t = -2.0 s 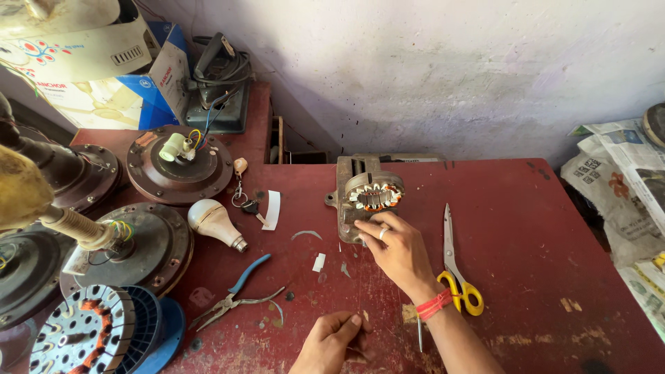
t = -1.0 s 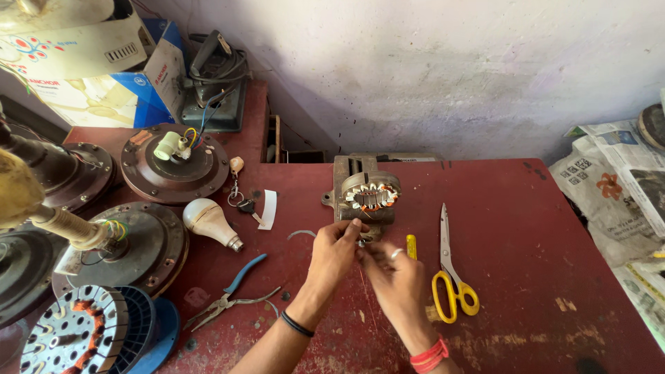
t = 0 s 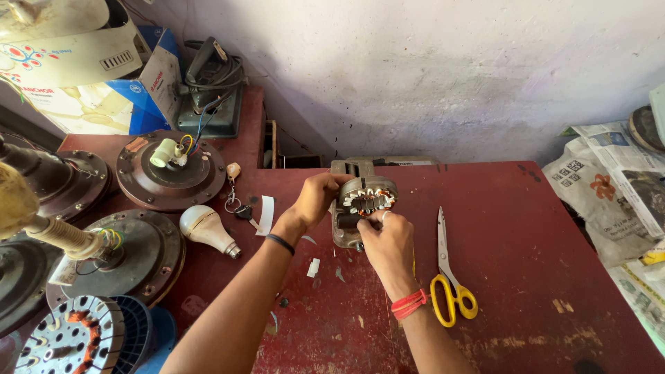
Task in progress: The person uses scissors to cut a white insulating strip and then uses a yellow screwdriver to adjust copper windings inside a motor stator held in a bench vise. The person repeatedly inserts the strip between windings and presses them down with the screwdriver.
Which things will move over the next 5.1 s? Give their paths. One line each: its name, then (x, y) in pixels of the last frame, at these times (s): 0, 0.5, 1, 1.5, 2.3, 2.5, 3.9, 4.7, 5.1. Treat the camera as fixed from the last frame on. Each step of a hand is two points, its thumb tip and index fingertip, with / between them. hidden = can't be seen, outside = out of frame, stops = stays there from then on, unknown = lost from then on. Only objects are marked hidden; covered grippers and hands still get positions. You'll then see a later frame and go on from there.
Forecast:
thin copper wire strand: (366, 217) (361, 215) (358, 215) (360, 226) (361, 237) (360, 239) stops
left hand: (335, 184)/(362, 185) (335, 185)/(363, 193) (334, 183)/(360, 187) (337, 206)/(352, 202) (370, 209)/(360, 193) (370, 213)/(360, 194) (365, 209)/(358, 189) (366, 208)/(361, 185) (368, 215)/(363, 191)
right hand: (361, 221)/(364, 221) (357, 220)/(360, 219) (358, 219)/(360, 215) (360, 228)/(363, 223) (363, 247)/(364, 243) (362, 248)/(363, 244) (360, 250)/(363, 244) (357, 243)/(358, 238) (358, 244)/(359, 238)

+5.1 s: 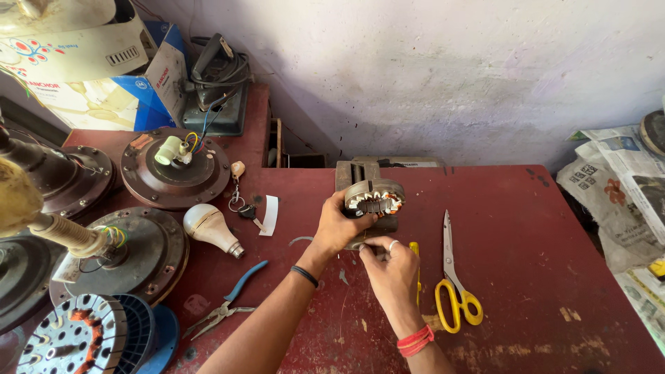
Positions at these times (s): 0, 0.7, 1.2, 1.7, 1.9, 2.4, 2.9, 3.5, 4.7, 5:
thin copper wire strand: (363, 245) (357, 248) hidden hidden hidden hidden hidden (347, 309) stops
left hand: (374, 218)/(370, 193) (378, 222)/(367, 196) (373, 220)/(365, 188) (375, 221)/(363, 191) (373, 222)/(363, 191) (372, 219)/(363, 195) (373, 223)/(367, 198) (372, 222)/(368, 197) (368, 215)/(354, 180) (368, 218)/(358, 190)
right hand: (364, 248)/(365, 242) (361, 249)/(363, 242) (388, 226)/(400, 216) (383, 219)/(392, 208) (382, 216)/(393, 204) (385, 217)/(391, 207) (376, 241)/(396, 230) (336, 296)/(333, 289) (377, 227)/(403, 180) (376, 220)/(385, 189)

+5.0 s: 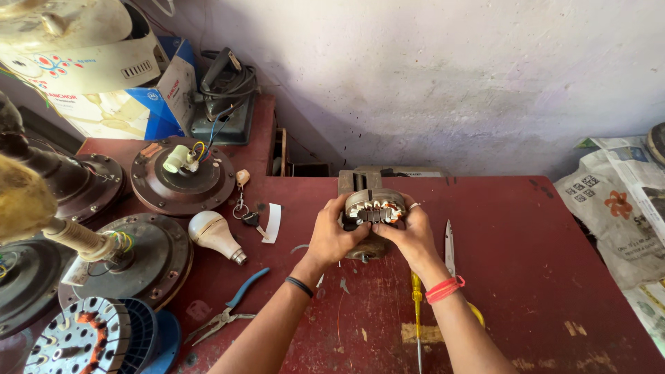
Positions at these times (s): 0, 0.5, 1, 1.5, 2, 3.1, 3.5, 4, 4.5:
thin copper wire strand: (340, 312) (340, 312) (340, 312) (348, 258) (344, 257) (340, 312) stops
right hand: (375, 228)/(384, 198) (373, 227)/(382, 202) (377, 228)/(400, 206) (356, 259)/(351, 260) (351, 256)/(348, 260) (419, 188)/(418, 184) (376, 201)/(365, 200) (372, 201)/(365, 204) (378, 185)/(372, 184)

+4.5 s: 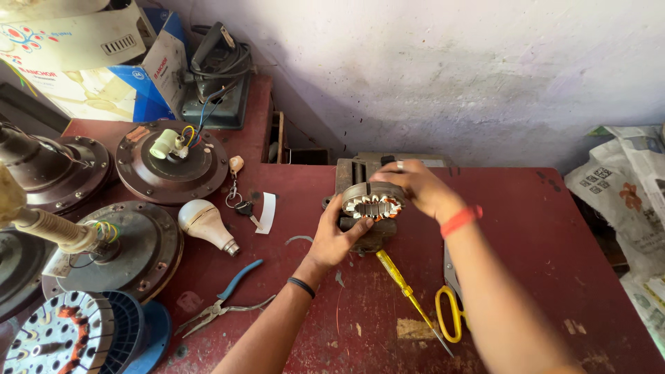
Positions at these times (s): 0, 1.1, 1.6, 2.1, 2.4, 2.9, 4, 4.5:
yellow screwdriver: (409, 294) (454, 235) (430, 219) (433, 235) (454, 256) (434, 285) (373, 295) (376, 295)
left hand: (371, 221)/(364, 198) (372, 226)/(372, 206) (371, 228)/(367, 203) (370, 223)/(369, 209) stops
right hand: (381, 179)/(374, 179) (439, 238)/(445, 229) (410, 218)/(420, 217) (410, 227)/(424, 222) (442, 246)/(456, 247) (418, 274)/(436, 272) (365, 281)/(366, 268) (370, 276)/(369, 263)

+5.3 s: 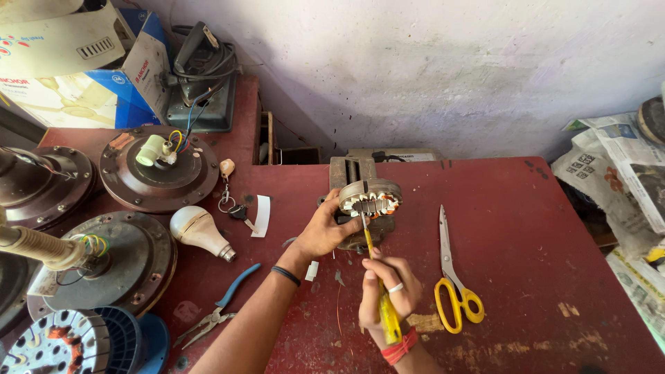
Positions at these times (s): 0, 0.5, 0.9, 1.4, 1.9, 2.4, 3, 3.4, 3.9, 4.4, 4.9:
yellow screwdriver: (380, 285) (385, 282) (427, 281) (433, 277) (415, 276) (431, 270) (430, 285) (411, 305) (395, 297) (384, 277) (433, 324)
left hand: (366, 222)/(367, 206) (367, 222)/(367, 202) (369, 221)/(364, 199) (368, 219)/(362, 200) (368, 219)/(363, 200) (368, 220)/(362, 202) (367, 219)/(362, 202) (369, 219)/(363, 203) (369, 219)/(362, 202) (368, 218)/(363, 199) (361, 221)/(354, 198)
right hand: (375, 269)/(371, 257) (376, 266)/(371, 256) (415, 262)/(405, 258) (418, 253)/(409, 252) (401, 246)/(396, 254) (425, 234)/(408, 251) (410, 246)/(403, 238) (397, 263)/(394, 253) (383, 263)/(384, 248) (377, 246)/(377, 233) (420, 278)/(415, 273)

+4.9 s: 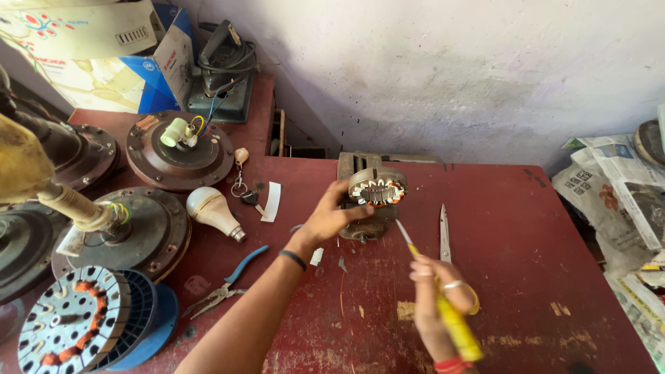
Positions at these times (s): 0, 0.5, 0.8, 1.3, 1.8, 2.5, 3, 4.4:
yellow screwdriver: (436, 291) (415, 278) (405, 235) (405, 235) (405, 235) (405, 235) (405, 235) hidden
small white insulating paper piece: (317, 257) (320, 259) (332, 259) (357, 259) (361, 254) (364, 255) (379, 243) (385, 204)
left hand: (369, 210)/(362, 189) (321, 265)/(322, 246) (318, 259)/(321, 251) (345, 262)/(352, 252) (353, 262)/(359, 244) (359, 258)/(363, 247) (367, 249)/(358, 220) (377, 210)/(374, 186)
right hand: (424, 262)/(418, 258) (401, 272)/(416, 284) (399, 262)/(412, 260) (362, 266)/(360, 257) (368, 263)/(365, 246) (368, 264)/(366, 253) (383, 250)/(381, 237) (382, 213)/(388, 213)

